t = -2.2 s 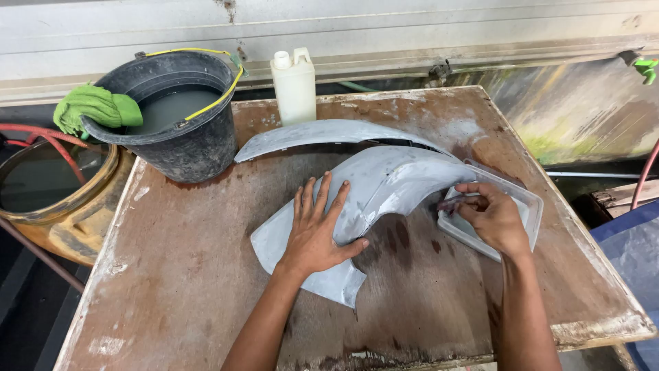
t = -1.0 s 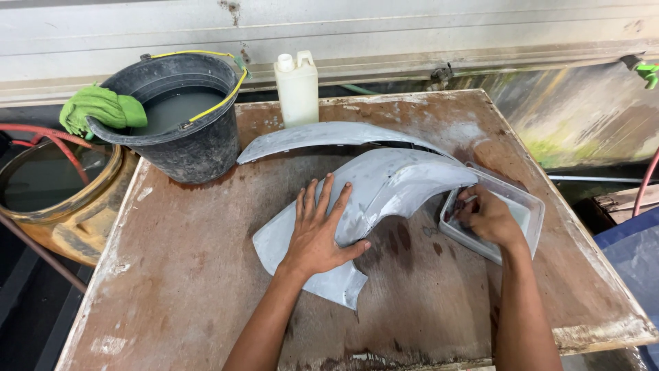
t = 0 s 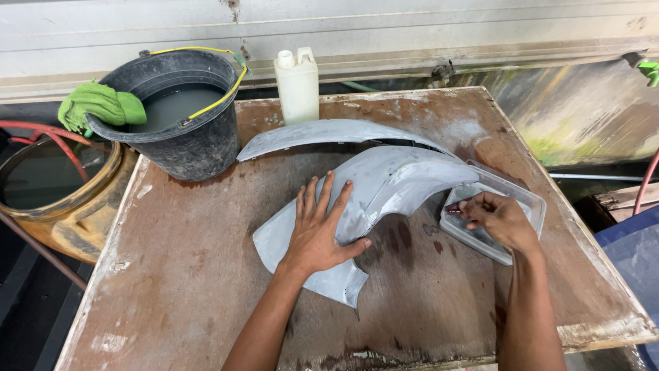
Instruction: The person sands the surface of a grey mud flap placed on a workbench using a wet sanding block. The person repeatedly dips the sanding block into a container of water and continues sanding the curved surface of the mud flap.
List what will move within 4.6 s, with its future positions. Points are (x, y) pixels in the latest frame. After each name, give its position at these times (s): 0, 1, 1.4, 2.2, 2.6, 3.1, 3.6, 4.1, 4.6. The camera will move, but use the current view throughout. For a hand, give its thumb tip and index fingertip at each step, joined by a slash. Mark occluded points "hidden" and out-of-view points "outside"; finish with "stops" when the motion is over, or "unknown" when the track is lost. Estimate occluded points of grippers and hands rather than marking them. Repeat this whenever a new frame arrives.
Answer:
small dark red sanding block: (455, 209) (395, 185) (391, 198) (390, 195) (414, 171) (404, 177) (393, 189) (390, 191) (413, 166)
right hand: (468, 207)/(464, 206) (410, 193)/(398, 183) (394, 208)/(392, 203) (400, 221)/(380, 203) (417, 196)/(403, 173) (417, 206)/(397, 183) (381, 234)/(381, 196) (379, 235)/(381, 197) (408, 192)/(403, 168)

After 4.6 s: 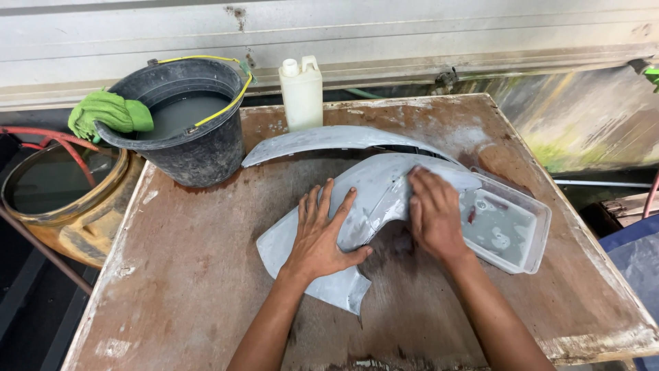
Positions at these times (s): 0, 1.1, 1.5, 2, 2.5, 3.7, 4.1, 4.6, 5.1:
small dark red sanding block: (416, 171) (395, 190) (396, 190) (416, 170) (403, 182) (394, 187) (396, 185) (417, 167) (403, 188)
right hand: (412, 198)/(406, 173) (393, 222)/(386, 195) (384, 232)/(386, 194) (413, 194)/(407, 170) (411, 208)/(394, 188) (407, 215)/(387, 189) (410, 210)/(389, 188) (426, 191)/(409, 169) (410, 214)/(391, 192)

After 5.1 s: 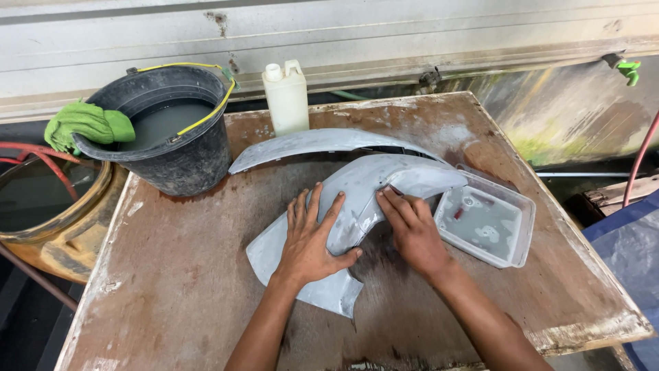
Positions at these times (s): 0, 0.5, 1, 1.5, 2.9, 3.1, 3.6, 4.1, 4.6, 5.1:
small dark red sanding block: (388, 190) (403, 171) (391, 183) (390, 182) (381, 187) (405, 168) (397, 177) (370, 202) (370, 200) (392, 182)
right hand: (396, 214)/(376, 193) (400, 189)/(395, 171) (381, 205)/(383, 186) (388, 200)/(382, 188) (381, 208)/(371, 194) (405, 183)/(397, 168) (397, 193)/(387, 178) (372, 221)/(360, 207) (369, 230)/(362, 206) (393, 205)/(385, 183)

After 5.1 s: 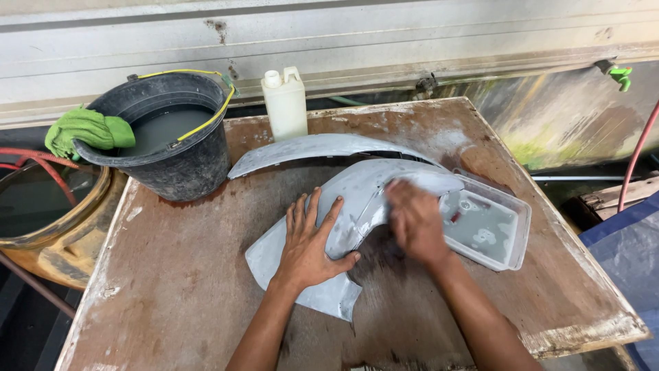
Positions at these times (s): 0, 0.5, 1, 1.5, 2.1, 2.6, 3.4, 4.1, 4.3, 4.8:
small dark red sanding block: (391, 184) (405, 172) (401, 178) (386, 191) (386, 189) (403, 173) (405, 173) (385, 192) (398, 182) (372, 213)
right hand: (392, 208)/(384, 186) (403, 197)/(396, 173) (397, 205)/(391, 178) (382, 219)/(376, 195) (385, 214)/(377, 193) (402, 198)/(395, 174) (403, 196)/(396, 174) (386, 215)/(376, 194) (396, 205)/(387, 183) (373, 240)/(362, 219)

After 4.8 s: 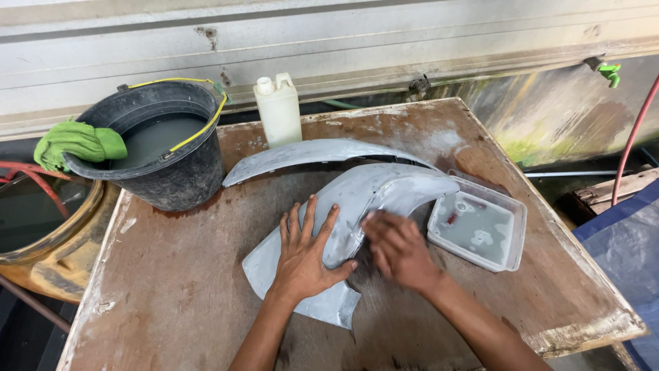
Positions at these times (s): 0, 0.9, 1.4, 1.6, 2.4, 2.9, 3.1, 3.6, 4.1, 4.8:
small dark red sanding block: (369, 218) (367, 223) (380, 207) (367, 224) (365, 216) (361, 226) (391, 183) (393, 185) (390, 192) (369, 218)
right hand: (370, 245)/(359, 224) (374, 250)/(361, 230) (383, 231)/(375, 213) (376, 242)/(365, 224) (367, 244)/(356, 220) (360, 276)/(352, 238) (393, 219)/(383, 186) (392, 225)/(384, 186) (384, 229)/(379, 194) (374, 243)/(362, 223)

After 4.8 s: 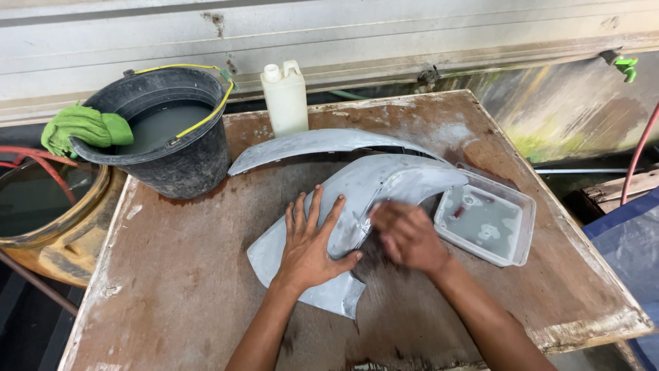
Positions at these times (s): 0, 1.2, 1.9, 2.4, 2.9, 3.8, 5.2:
small dark red sanding block: (375, 209) (365, 222) (388, 190) (355, 236) (353, 236) (365, 207) (353, 236)
left hand: (357, 257)/(342, 198) (358, 256)/(342, 197) (359, 255)/(343, 200) (334, 232)/(341, 200) stops
right hand: (380, 234)/(368, 214) (369, 245)/(355, 234) (390, 214)/(376, 196) (364, 264)/(347, 249) (369, 255)/(346, 245) (377, 229)/(359, 210) (358, 257)/(348, 244)

